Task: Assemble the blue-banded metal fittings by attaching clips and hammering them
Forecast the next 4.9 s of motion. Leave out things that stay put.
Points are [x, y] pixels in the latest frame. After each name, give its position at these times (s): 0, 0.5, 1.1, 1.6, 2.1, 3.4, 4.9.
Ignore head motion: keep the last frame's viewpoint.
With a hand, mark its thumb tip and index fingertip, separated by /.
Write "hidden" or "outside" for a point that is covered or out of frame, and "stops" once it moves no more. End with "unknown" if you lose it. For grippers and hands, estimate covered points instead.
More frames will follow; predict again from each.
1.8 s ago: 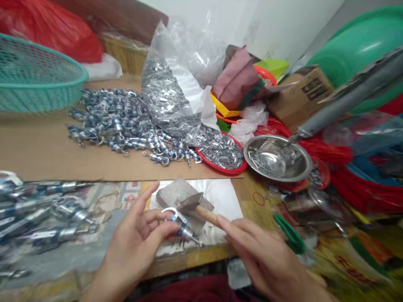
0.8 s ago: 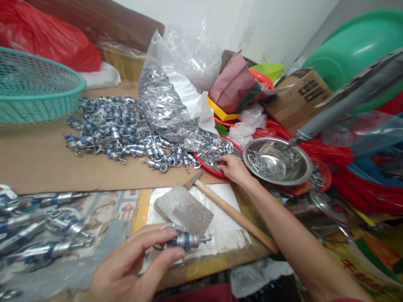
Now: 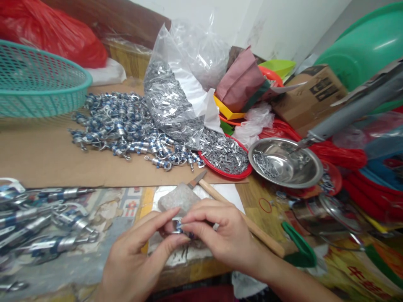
wooden-handled hammer: [224, 200] [224, 200] [224, 200] [224, 200] [224, 200] [231, 202] [233, 217]
blue-banded metal fitting: [179, 228] [185, 237] [182, 239] [185, 240] [184, 237] [185, 239] hidden
left hand: [182, 232]/[181, 211] [178, 235]/[185, 236] [184, 248]/[175, 210] [185, 234]/[171, 201] [184, 235]/[169, 200] [186, 237]/[169, 202] [161, 172]/[163, 166]
right hand: [183, 228]/[177, 234] [190, 257]/[186, 239] [189, 261]/[182, 249] [218, 160]/[218, 157] [201, 221]/[187, 220] [229, 209]/[226, 199] [218, 158]/[219, 155]

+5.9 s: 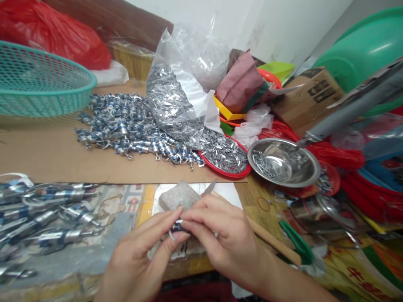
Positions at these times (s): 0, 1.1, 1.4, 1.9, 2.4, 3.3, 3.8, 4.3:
blue-banded metal fitting: [178, 227] [183, 233] [183, 238] [185, 240] [183, 235] [183, 232] stops
left hand: [182, 231]/[187, 211] [181, 233]/[187, 225] [176, 229]/[180, 227] [178, 238]/[186, 245] [188, 237]/[167, 202] [185, 225]/[170, 190] [186, 226]/[166, 188] [184, 227]/[167, 188]
right hand: [190, 224]/[178, 227] [191, 237]/[184, 229] [192, 261]/[182, 262] [177, 257]/[193, 237] [187, 247]/[204, 223] [224, 162]/[224, 157] [222, 163]/[217, 160] [183, 219]/[180, 224]

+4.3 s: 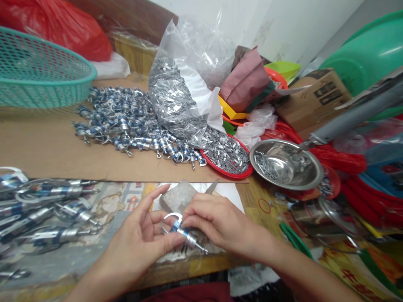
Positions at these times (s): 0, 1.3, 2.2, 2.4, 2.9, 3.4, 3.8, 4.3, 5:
wooden-handled hammer: [212, 190] [223, 224] [236, 209] stops
blue-banded metal fitting: [184, 233] [184, 233] [190, 244] [189, 239] [190, 229] [189, 230] [188, 230] [188, 234] [186, 238]
left hand: [186, 230]/[168, 188] [185, 230]/[168, 187] [186, 239]/[192, 244] [185, 233]/[194, 235] [188, 225]/[190, 200] [183, 226]/[190, 226] [180, 229]/[184, 234] [191, 231]/[177, 197] [187, 230]/[169, 192]
right hand: [185, 221]/[182, 225] [244, 245]/[219, 219] [223, 158]/[223, 154] [227, 157]/[225, 155] [198, 218]/[186, 226] [199, 242]/[192, 236] [205, 247]/[191, 243] [223, 179]/[215, 175] [233, 157]/[231, 154]

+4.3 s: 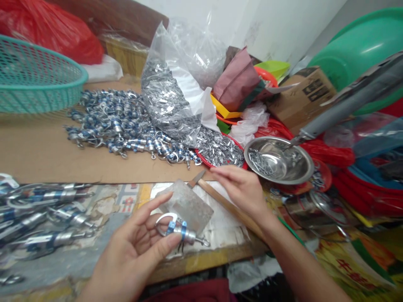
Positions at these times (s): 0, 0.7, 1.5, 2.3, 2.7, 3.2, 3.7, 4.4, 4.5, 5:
wooden-handled hammer: [228, 206] [228, 206] [228, 206] [228, 206] [226, 202] [221, 229] [219, 205] [225, 211] stops
blue-banded metal fitting: [181, 232] [180, 236] [179, 235] [180, 236] [180, 234] [180, 235] [182, 233] [186, 226] [187, 225] [189, 229]
left hand: [184, 228]/[171, 196] [181, 227]/[164, 192] [180, 227]/[163, 192] [178, 226]/[165, 192] [181, 226]/[165, 193] [180, 228]/[160, 191] [179, 230]/[181, 232] [179, 223]/[184, 213] [180, 222]/[180, 202] [178, 228]/[185, 220]
right hand: [217, 177]/[209, 174] [227, 156]/[225, 153] [185, 221]/[177, 225] [191, 207]/[181, 204] [222, 207]/[220, 203] [248, 255]/[225, 229] [218, 200]/[214, 193] [220, 161]/[216, 159] [210, 180]/[204, 177] [192, 235]/[184, 221]

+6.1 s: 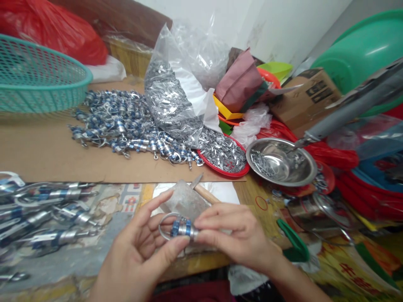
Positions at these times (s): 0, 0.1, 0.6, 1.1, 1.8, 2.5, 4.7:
left hand: [188, 230]/[169, 194] [187, 227]/[169, 193] [186, 231]/[168, 193] [185, 231]/[167, 191] [185, 231]/[168, 193] [185, 232]/[168, 193] [139, 155]/[138, 148]
right hand: [200, 216]/[196, 214] [219, 179]/[213, 177] [230, 159]/[225, 158] [189, 215]/[186, 224] [188, 225]/[182, 226] [189, 232]/[179, 234] [218, 158]/[218, 154]

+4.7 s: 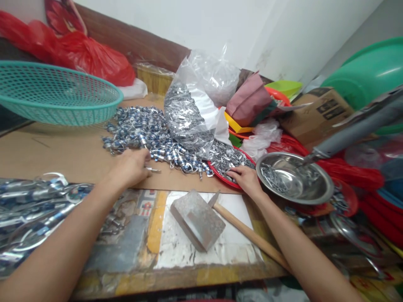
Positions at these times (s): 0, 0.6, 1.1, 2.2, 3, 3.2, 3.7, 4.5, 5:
blue-banded metal fitting: [149, 169] [165, 178] [192, 227] [197, 233] [190, 240] [188, 233] [193, 243] [193, 237] [192, 237]
left hand: [158, 164]/[157, 157] [164, 177]/[164, 179] [187, 229]/[187, 212] [189, 235]/[194, 239] [188, 225]/[191, 231] [193, 232]/[181, 204] [190, 233]/[183, 202] [193, 225]/[178, 198] [194, 228]/[179, 197]
right hand: [229, 170]/[229, 167] [236, 168]/[233, 166] [202, 225]/[195, 223] [217, 257]/[202, 249] [202, 249]/[193, 243] [196, 249]/[189, 243] [232, 171]/[234, 167] [223, 189]/[215, 185] [201, 228]/[193, 230]

